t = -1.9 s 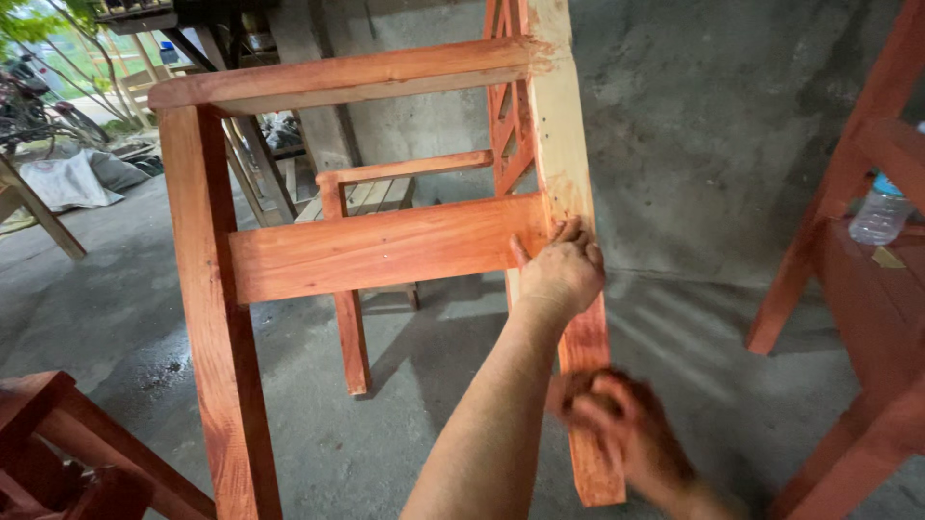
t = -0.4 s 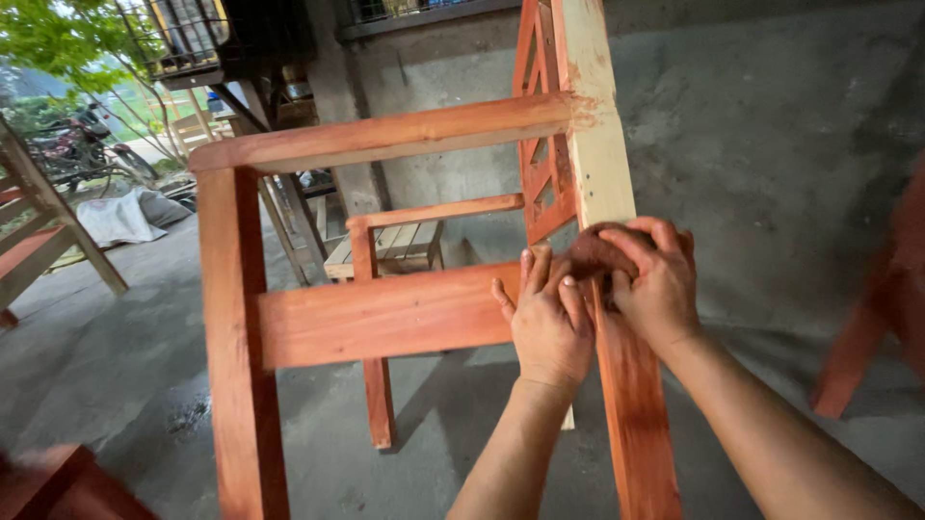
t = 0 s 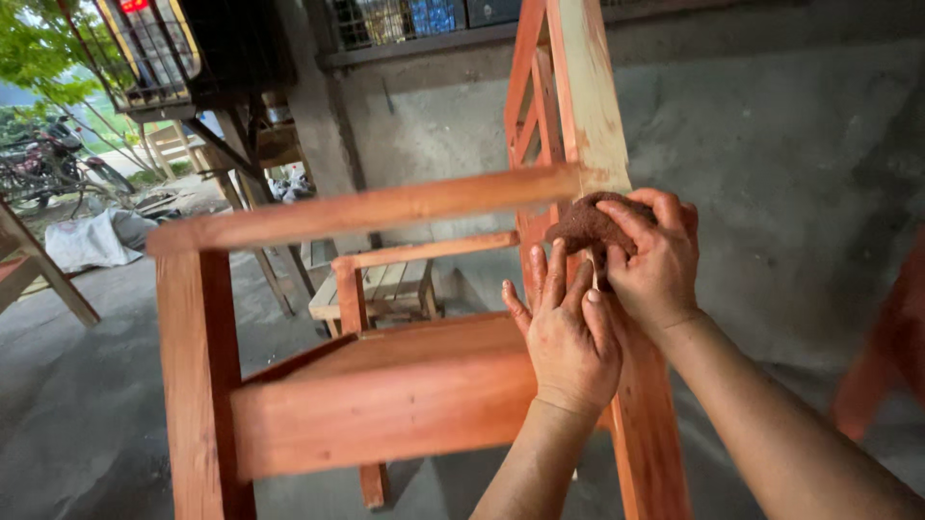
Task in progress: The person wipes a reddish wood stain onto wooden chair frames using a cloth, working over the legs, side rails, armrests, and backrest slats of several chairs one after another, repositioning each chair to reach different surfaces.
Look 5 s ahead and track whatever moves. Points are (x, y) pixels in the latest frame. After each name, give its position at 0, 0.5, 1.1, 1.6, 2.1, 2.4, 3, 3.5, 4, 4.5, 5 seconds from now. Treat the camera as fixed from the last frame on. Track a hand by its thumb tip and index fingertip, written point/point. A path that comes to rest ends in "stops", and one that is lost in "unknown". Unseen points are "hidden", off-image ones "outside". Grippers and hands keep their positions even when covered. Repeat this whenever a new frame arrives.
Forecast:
reddish-brown staining cloth: (593, 224) (582, 179) (574, 68) (571, 85) (612, 301) (615, 316) (620, 297) (593, 265) (587, 261) (595, 270) (583, 296)
left hand: (595, 295)/(593, 257) (582, 248)/(583, 217) (597, 238)/(579, 193) (567, 260)/(547, 214) (594, 300)/(578, 245) (611, 307)/(567, 267) (561, 267)/(544, 235) (593, 250)/(559, 215) (572, 244)/(557, 224) (575, 253)/(564, 231) (608, 314)/(587, 293)
right hand: (620, 243)/(606, 205) (614, 180)/(600, 146) (597, 74)/(590, 43) (590, 109)/(589, 74) (622, 351)/(631, 314) (609, 350)/(630, 306) (623, 344)/(649, 298) (661, 313)/(655, 283) (653, 304)/(644, 284) (655, 324)/(643, 284) (658, 321)/(636, 280)

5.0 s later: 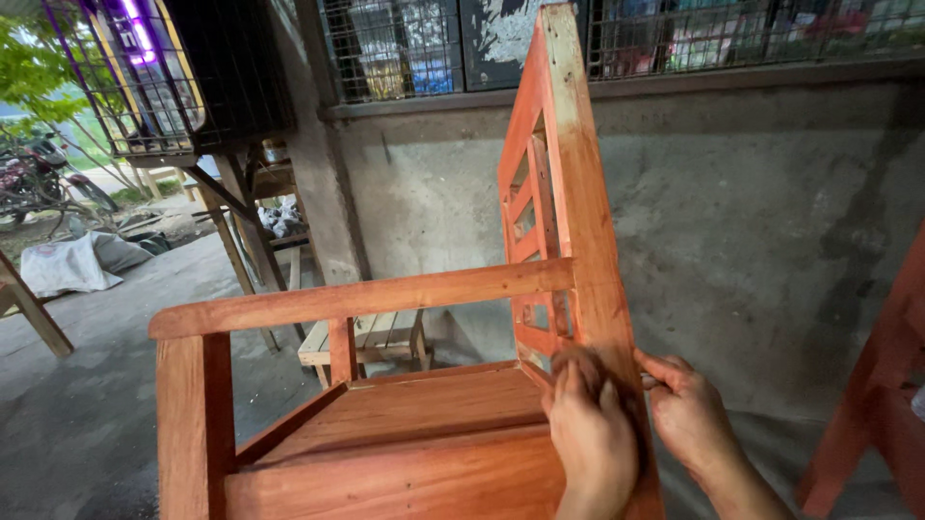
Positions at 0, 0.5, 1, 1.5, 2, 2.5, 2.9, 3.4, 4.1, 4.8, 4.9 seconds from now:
reddish-brown staining cloth: (585, 368) (593, 374) (589, 380) (600, 407) (610, 507) (600, 417) (602, 424) (600, 445) (604, 432) (607, 355) (594, 313)
left hand: (610, 389)/(589, 365) (608, 384)/(584, 363) (623, 400)/(574, 366) (619, 427)/(576, 386) (622, 482)/(598, 465) (575, 359)/(577, 360) (623, 465)/(583, 423) (616, 476)/(588, 430) (615, 460)/(597, 419) (662, 391)/(622, 328) (645, 340)/(615, 281)
right hand: (657, 393)/(634, 350) (652, 395)/(632, 350) (652, 402)/(634, 351) (647, 404)/(637, 355) (641, 400)/(640, 356) (649, 405)/(642, 358) (646, 403)/(640, 353) (646, 404)/(639, 355) (649, 405)/(644, 358) (702, 353)/(648, 363) (716, 357)/(655, 357)

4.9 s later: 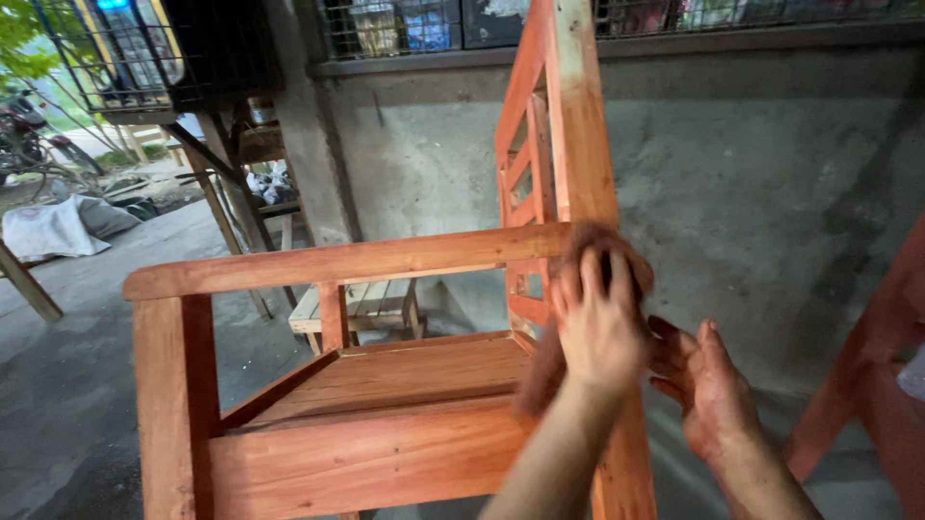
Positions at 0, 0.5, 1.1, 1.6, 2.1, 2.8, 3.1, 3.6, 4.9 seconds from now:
reddish-brown staining cloth: (593, 274) (638, 499) (609, 266) (601, 432) outside outside (567, 406) (446, 371) (501, 393)
left hand: (643, 303)/(617, 242) (671, 465)/(663, 446) (625, 316)/(631, 261) (650, 513)/(652, 481) outside outside (592, 473)/(586, 419) (458, 423)/(451, 363) (518, 443)/(513, 392)
right hand: (712, 323)/(650, 323) (733, 315)/(659, 325) (769, 324)/(698, 322) (718, 341)/(661, 339) (713, 453)/(666, 443) (704, 497)/(661, 482) (696, 484)/(651, 467) (609, 472)/(572, 461) (615, 459)/(578, 452)

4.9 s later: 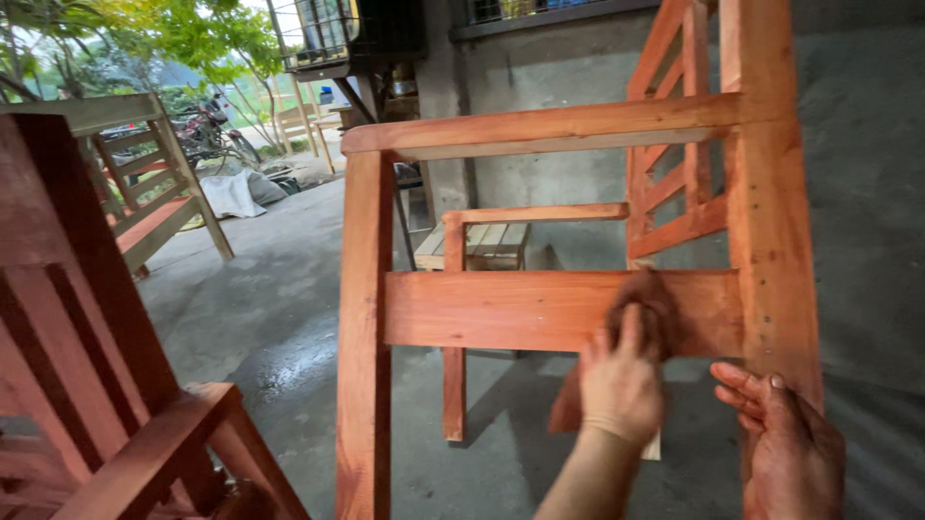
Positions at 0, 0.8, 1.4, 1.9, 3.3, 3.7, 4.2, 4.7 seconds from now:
reddish-brown staining cloth: (636, 318) (420, 349) (355, 249) (369, 149) (489, 161) (359, 167) (349, 314) (353, 444)
left hand: (653, 368)/(650, 318) (435, 376)/(417, 340) (397, 280)/(359, 243) (396, 173)/(380, 126) (497, 207)/(520, 174) (378, 176)/(373, 152) (366, 345)/(358, 302) (378, 479)/(359, 432)
right hand: (780, 377)/(729, 373) (662, 369)/(628, 370) (610, 300)/(584, 308) (568, 266)/(544, 274) (655, 219)/(624, 229) (570, 232)/(546, 241) (553, 300)/(529, 307) (569, 402)/(541, 408)

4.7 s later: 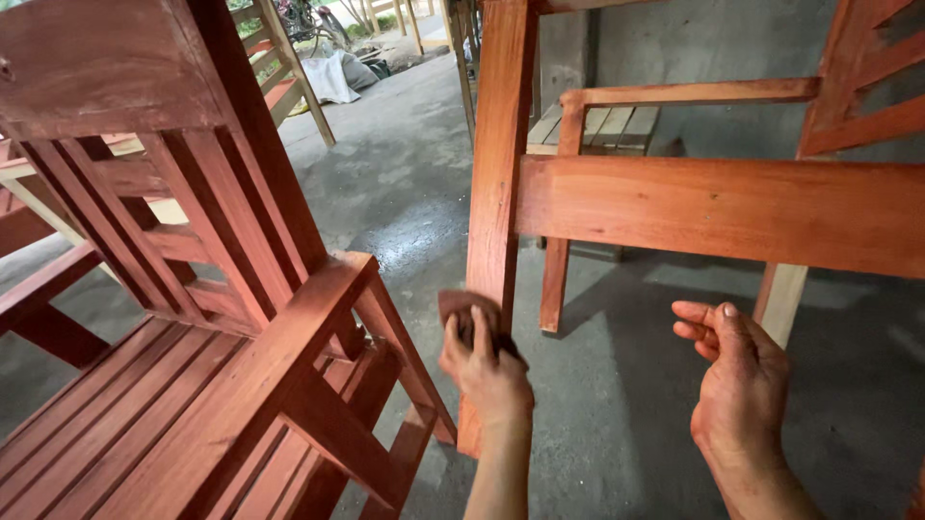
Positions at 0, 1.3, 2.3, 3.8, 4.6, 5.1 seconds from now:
orange-stained wooden armchair: (694, 195) (706, 241) (673, 314) (648, 306) stops
reddish-brown staining cloth: (474, 318) (524, 447) outside outside hidden outside
left hand: (496, 352)/(480, 309) (483, 446)/(488, 433) (466, 469)/(456, 450) unknown
right hand: (729, 305)/(689, 308) (707, 351)/(668, 342) (614, 493)/(598, 498) outside outside outside

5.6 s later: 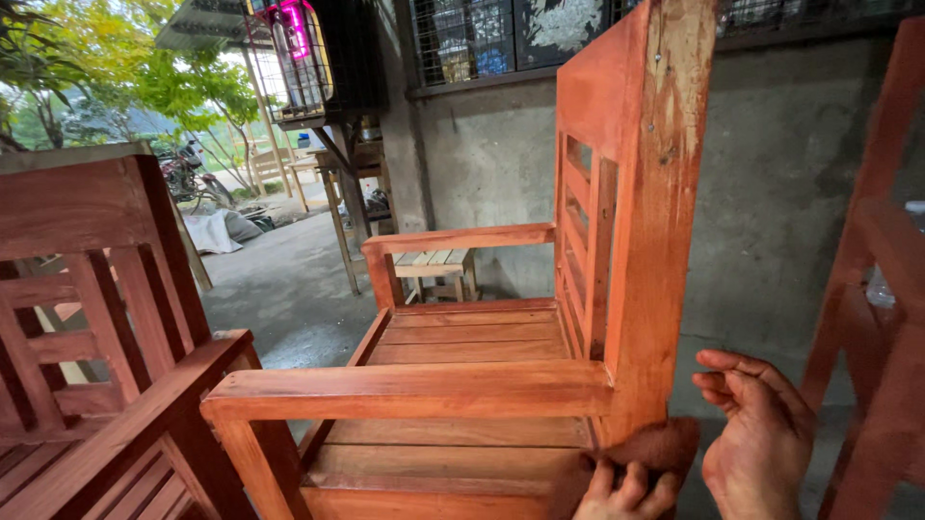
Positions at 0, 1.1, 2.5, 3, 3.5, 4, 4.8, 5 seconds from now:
orange-stained wooden armchair: (470, 358) (470, 358) (470, 358) (470, 358) (470, 358) (470, 358) (470, 382) (459, 379)
reddish-brown staining cloth: (643, 452) (670, 419) outside outside hidden hidden hidden hidden
left hand: (674, 474)/(680, 454) (697, 493)/(699, 479) outside outside outside (472, 453)/(496, 431) (475, 376)/(505, 348) (448, 400)/(479, 375)
right hand: (737, 376)/(722, 364) (750, 372)/(724, 366) outside outside (741, 486)/(715, 476) (701, 368)/(670, 366) (708, 328)/(682, 315) (686, 352)/(661, 337)

